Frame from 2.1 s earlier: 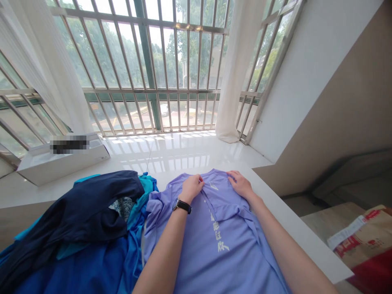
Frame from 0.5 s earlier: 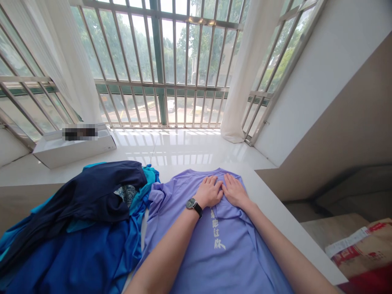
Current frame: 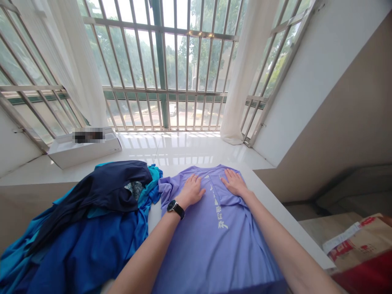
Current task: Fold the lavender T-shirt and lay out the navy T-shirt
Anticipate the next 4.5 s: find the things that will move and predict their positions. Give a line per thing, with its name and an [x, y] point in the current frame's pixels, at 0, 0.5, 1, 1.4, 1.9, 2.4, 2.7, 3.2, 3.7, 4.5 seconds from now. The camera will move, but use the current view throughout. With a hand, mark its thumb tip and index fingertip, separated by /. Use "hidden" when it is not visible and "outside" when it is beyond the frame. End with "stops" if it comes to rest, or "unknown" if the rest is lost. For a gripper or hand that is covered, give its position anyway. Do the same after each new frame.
left hand: [205, 190]/[202, 179] [200, 193]/[198, 181] [169, 174]/[172, 170] [172, 168]/[172, 170] [169, 179]/[168, 172] [167, 175]/[167, 172] [159, 171]/[161, 170] [169, 160]/[170, 162] [173, 181]/[183, 177] [185, 179]/[188, 174]
right hand: [222, 178]/[225, 170] [210, 181]/[214, 173] [211, 181]/[215, 173] [212, 179]/[216, 173] [213, 179]/[218, 172] [211, 175]/[213, 168] [211, 175]/[212, 169] [211, 175]/[211, 169] [210, 176]/[209, 172] [200, 183]/[198, 184]

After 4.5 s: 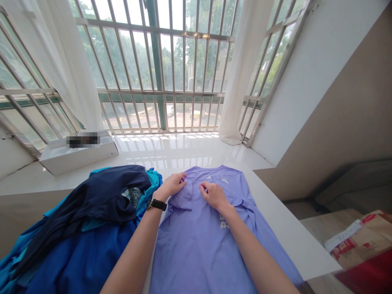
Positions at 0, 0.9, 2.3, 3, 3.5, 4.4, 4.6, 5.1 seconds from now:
left hand: [185, 183]/[187, 178] [173, 180]/[174, 179] [184, 178]/[186, 176] [186, 184]/[187, 182] [185, 176]/[185, 178] [177, 181]/[177, 177] stops
right hand: [201, 187]/[199, 188] [187, 197]/[188, 193] [193, 201]/[197, 203] [192, 201]/[198, 205] [195, 196]/[196, 198] [196, 193]/[196, 182] [195, 191]/[193, 183] [200, 190]/[199, 188]

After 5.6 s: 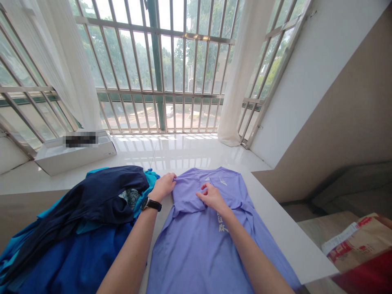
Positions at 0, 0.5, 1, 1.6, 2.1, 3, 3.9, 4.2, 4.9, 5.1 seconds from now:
left hand: [174, 181]/[176, 179] [173, 177]/[176, 176] [178, 193]/[178, 192] [179, 220]/[180, 211] [178, 208]/[180, 208] [182, 186]/[181, 180] [177, 179]/[178, 178] [177, 180]/[176, 180] [178, 181]/[180, 178] [178, 182]/[181, 179]

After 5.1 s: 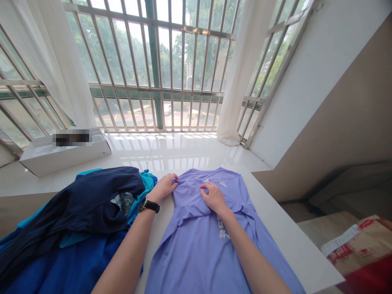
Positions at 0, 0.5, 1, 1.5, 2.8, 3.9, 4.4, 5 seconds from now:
left hand: [176, 184]/[179, 181] [175, 182]/[178, 180] [188, 188]/[191, 186] [183, 186]/[185, 183] [197, 198]/[196, 185] [176, 179]/[177, 179] [184, 186]/[187, 182] [186, 214]/[183, 208]
right hand: [202, 190]/[199, 189] [203, 189]/[201, 189] [199, 192]/[195, 184] [197, 193]/[198, 183] [198, 197]/[205, 201] stops

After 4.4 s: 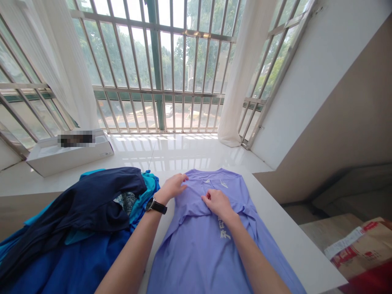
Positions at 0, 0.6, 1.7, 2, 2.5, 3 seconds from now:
lavender T-shirt: [210, 229] [210, 230] [211, 229] [212, 230] [215, 239] [217, 249]
left hand: [185, 186]/[188, 182] [187, 214]/[184, 208] [191, 211]/[187, 205] [192, 211]/[187, 205] [181, 225]/[182, 212] outside/[162, 270]
right hand: [204, 196]/[207, 201] [204, 196]/[207, 200] [217, 194]/[221, 198] [213, 190]/[214, 192] [191, 199]/[198, 185] [193, 197]/[200, 185]

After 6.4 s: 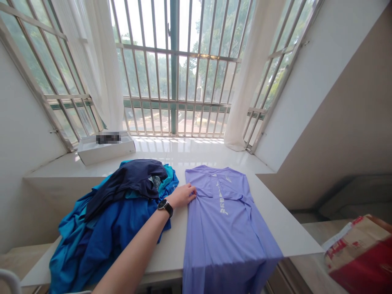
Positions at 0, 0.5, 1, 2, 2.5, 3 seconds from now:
lavender T-shirt: [223, 217] [225, 218] [223, 218] [219, 210] [219, 211] [221, 213]
left hand: [195, 196]/[195, 194] [195, 196]/[195, 194] [200, 193]/[199, 186] [204, 192]/[199, 181] unknown

